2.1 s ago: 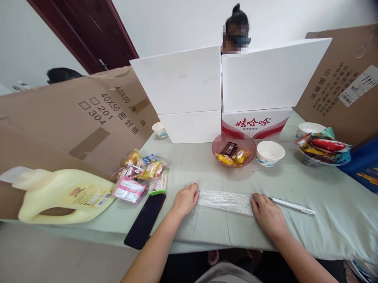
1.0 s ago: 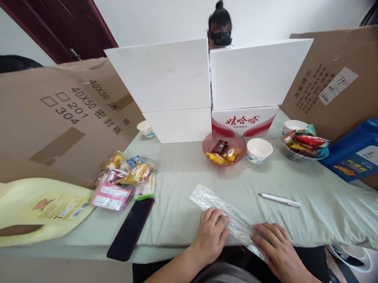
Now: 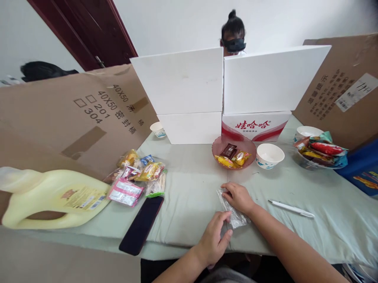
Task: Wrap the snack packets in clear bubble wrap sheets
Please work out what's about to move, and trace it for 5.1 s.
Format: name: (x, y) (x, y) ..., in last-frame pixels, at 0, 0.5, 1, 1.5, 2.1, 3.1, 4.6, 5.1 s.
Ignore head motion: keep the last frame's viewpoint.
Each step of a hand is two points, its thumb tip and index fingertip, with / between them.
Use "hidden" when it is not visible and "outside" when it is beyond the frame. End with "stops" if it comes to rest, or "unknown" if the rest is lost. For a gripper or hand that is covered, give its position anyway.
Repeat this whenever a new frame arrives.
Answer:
clear plastic wrap sheet: (233, 212) (232, 211) (235, 210) (237, 220) (230, 208) (240, 195) hidden hidden
clear glass bowl of snacks: (320, 153) (320, 153) (320, 153) (320, 153) (320, 153) (320, 153) hidden (305, 136)
left hand: (229, 231)/(231, 215) (226, 202)/(227, 205) (224, 205)/(233, 200) (229, 215)/(239, 211) (223, 209)/(232, 195) (217, 196)/(222, 197) (220, 204)/(222, 195) (160, 174)/(150, 165)
right hand: (225, 193)/(221, 188) (226, 189)/(224, 185) (245, 252)/(232, 229) (241, 247)/(238, 248) (233, 197)/(233, 199) (246, 199)/(239, 197) unknown

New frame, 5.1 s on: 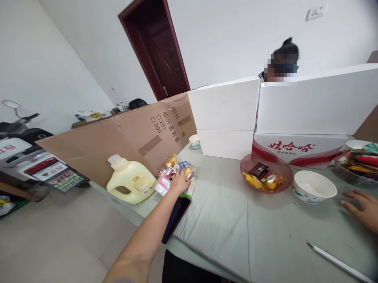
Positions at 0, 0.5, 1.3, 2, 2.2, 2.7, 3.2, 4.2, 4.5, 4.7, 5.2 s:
clear plastic wrap sheet: (187, 174) (206, 188) (259, 228) (251, 226) (251, 226) (244, 237) (244, 241) (240, 241) (245, 241) (252, 245) (240, 235)
yellow and red snack packet: (187, 174) (206, 188) (260, 228) (254, 227) (255, 226) (251, 229) (254, 229) (249, 166) (254, 162) stops
white pen-shaped knife: (338, 263) (335, 263) (305, 244) (346, 266) stops

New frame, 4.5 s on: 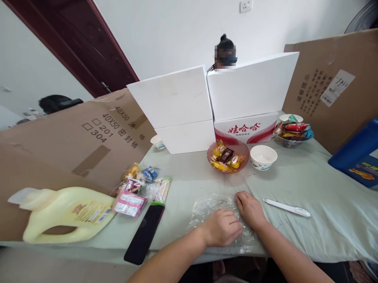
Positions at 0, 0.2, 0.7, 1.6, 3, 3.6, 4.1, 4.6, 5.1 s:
clear plastic wrap sheet: (220, 222) (226, 222) (217, 219) (216, 223) (218, 219) (218, 220) (231, 220) (227, 220) (232, 221)
left hand: (239, 229)/(243, 229) (234, 231)/(233, 209) (205, 196)/(205, 185) (182, 268)/(201, 251) (191, 218)/(191, 212) (226, 230)/(226, 210) (237, 245)/(232, 208) (205, 256)/(208, 233) (198, 221)/(201, 223)
right hand: (238, 196)/(235, 198) (251, 187)/(249, 185) (227, 211)/(228, 194) (262, 254)/(245, 245) (244, 205)/(243, 197) (245, 204)/(243, 199) (236, 225)/(232, 204) (255, 254)/(244, 222) (266, 236)/(261, 233)

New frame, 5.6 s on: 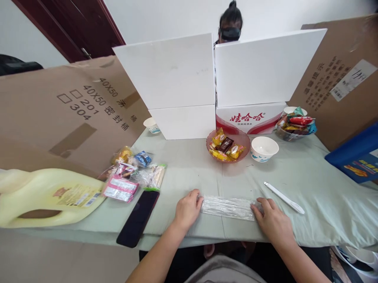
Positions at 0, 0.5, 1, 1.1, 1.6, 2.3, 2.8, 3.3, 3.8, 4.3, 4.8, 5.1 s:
clear plastic wrap sheet: (228, 208) (225, 207) (233, 218) (235, 221) (232, 212) (222, 208) (233, 197) (233, 199) (231, 197) (233, 206) (233, 202) (231, 191)
left hand: (199, 197)/(199, 195) (224, 224)/(219, 197) (226, 231)/(226, 216) (238, 246)/(238, 226) (236, 254)/(243, 236) (236, 253)/(239, 224) (224, 228)/(224, 205) (234, 194)/(233, 195) (228, 193)/(236, 190) (234, 200)/(239, 193) (233, 199)/(239, 190) (225, 188)/(228, 172)
right hand: (255, 204)/(257, 201) (229, 231)/(229, 202) (271, 243)/(257, 232) (273, 250)/(261, 244) (240, 205)/(234, 199) (217, 194)/(216, 191) (231, 179)/(233, 181) (234, 178)/(235, 179) (229, 231)/(227, 208) (237, 220)/(233, 222) (236, 211)/(233, 214) (235, 184)/(233, 187)

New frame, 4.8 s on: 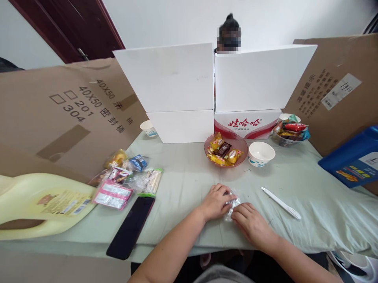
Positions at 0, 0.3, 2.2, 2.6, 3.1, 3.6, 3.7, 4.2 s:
clear plastic wrap sheet: (232, 208) (229, 197) hidden hidden hidden hidden hidden hidden
clear plastic wrap sheet: (148, 182) (148, 182) (148, 182) (152, 179) (198, 177) (228, 204) (228, 205) (235, 203)
green-edged wafer snack packet: (152, 182) (152, 182) (152, 182) (153, 179) (198, 177) (227, 204) (228, 205) (233, 203)
white pen-shaped knife: (281, 203) (281, 203) (281, 203) (281, 204) (278, 201) (263, 200) (248, 204) (282, 204)
left hand: (231, 205)/(237, 196) (223, 194)/(227, 177) (225, 195)/(228, 190) (162, 182)/(151, 170) (198, 182)/(202, 176) (236, 215)/(244, 214) (235, 215)/(243, 216) (229, 207)/(231, 195)
right hand: (235, 217)/(232, 220) (233, 189)/(231, 192) (250, 143)/(252, 142) (277, 199)/(276, 190) (279, 207)/(275, 196) (268, 206)/(259, 197) (255, 209)/(243, 200) (285, 205)/(277, 199)

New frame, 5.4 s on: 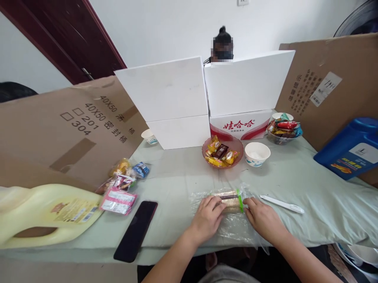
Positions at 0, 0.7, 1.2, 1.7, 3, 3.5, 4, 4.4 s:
clear plastic wrap sheet: (227, 214) (223, 201) (218, 204) (226, 201) (225, 203) stops
green-edged wafer snack packet: (227, 201) (225, 186) (212, 149) (234, 140) stops
left hand: (220, 214)/(228, 206) (217, 191)/(221, 180) (209, 156)/(208, 148) (237, 130)/(232, 127) (199, 231)/(201, 229) (201, 218)/(204, 213) (197, 202)/(199, 204) (201, 194)/(203, 195)
right hand: (248, 206)/(242, 204) (245, 198)/(234, 190) (245, 199)/(234, 191) (244, 199)/(234, 191) (254, 217)/(247, 203) (258, 233)/(251, 230) (255, 211)/(252, 206) (251, 198)/(251, 189)

